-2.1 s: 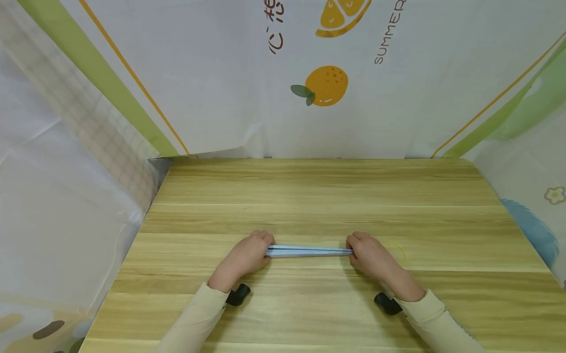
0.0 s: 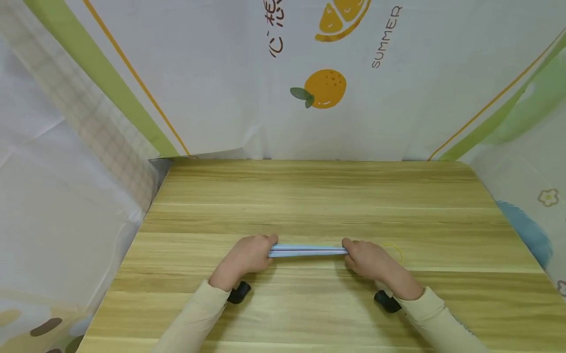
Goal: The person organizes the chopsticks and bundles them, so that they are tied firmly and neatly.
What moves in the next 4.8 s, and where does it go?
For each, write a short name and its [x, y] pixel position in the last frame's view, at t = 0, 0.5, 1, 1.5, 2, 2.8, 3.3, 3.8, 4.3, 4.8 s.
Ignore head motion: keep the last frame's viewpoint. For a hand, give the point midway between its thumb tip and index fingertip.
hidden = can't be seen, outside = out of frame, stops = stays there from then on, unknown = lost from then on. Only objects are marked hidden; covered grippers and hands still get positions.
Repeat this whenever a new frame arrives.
left hand: [267, 254] [266, 253] [265, 253] [267, 252] [272, 253] [276, 255] [276, 253] [276, 250] [270, 243] [275, 249]

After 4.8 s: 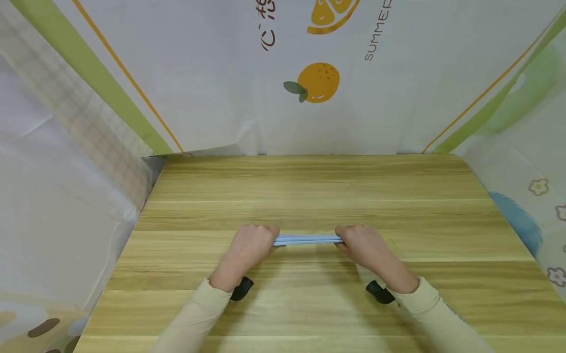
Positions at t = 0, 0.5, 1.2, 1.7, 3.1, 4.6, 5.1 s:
right hand: [337, 244] [333, 239] [338, 224] [342, 220] [341, 218] [330, 210] [332, 214]

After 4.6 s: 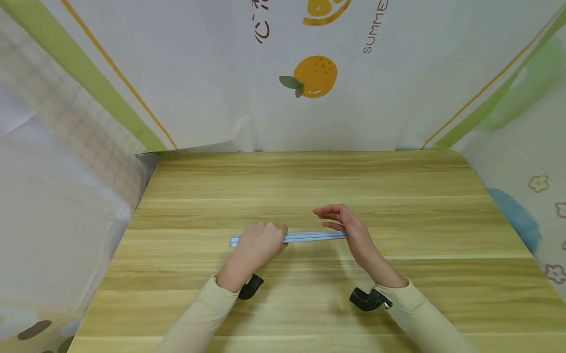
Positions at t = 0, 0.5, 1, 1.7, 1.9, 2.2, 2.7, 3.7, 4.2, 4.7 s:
left hand: [277, 243] [277, 242] [280, 243] [281, 242] [282, 242] [282, 244] [284, 245] [293, 254] [289, 247] [290, 246]
right hand: [326, 209] [328, 213] [335, 211] [328, 221] [329, 222] [329, 224] [346, 208] [341, 211] stops

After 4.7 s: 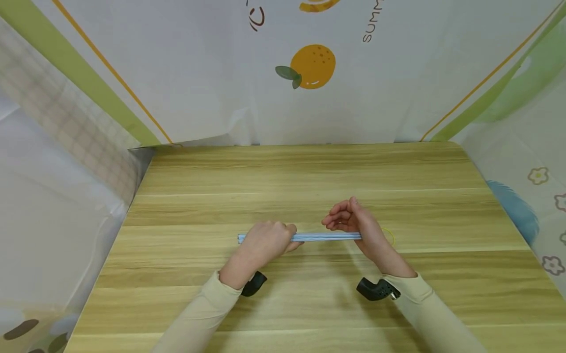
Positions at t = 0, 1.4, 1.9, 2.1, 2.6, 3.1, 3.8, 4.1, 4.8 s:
yellow rubber band: [390, 236] [390, 236] [390, 236] [390, 236] [379, 237] [378, 238] [378, 237] [378, 234] [372, 230]
right hand: [338, 207] [373, 223] [375, 236] [376, 240] [373, 245] [377, 246] [379, 240] [378, 237] [371, 231]

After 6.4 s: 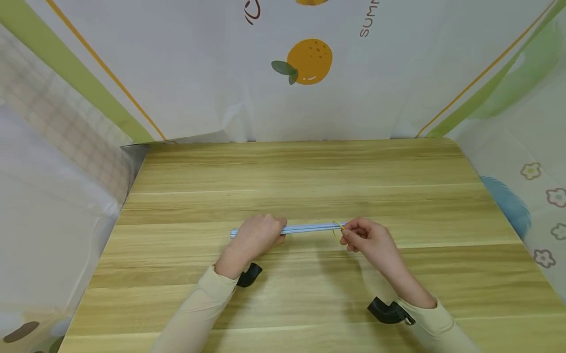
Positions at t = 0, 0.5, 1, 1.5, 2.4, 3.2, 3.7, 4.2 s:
yellow rubber band: [337, 228] [328, 229] [330, 230] [327, 235] [342, 228] [344, 225] [342, 227] [341, 234]
right hand: [339, 233] [327, 237] [330, 239] [320, 249] [346, 228] [349, 219] [343, 221] [332, 229]

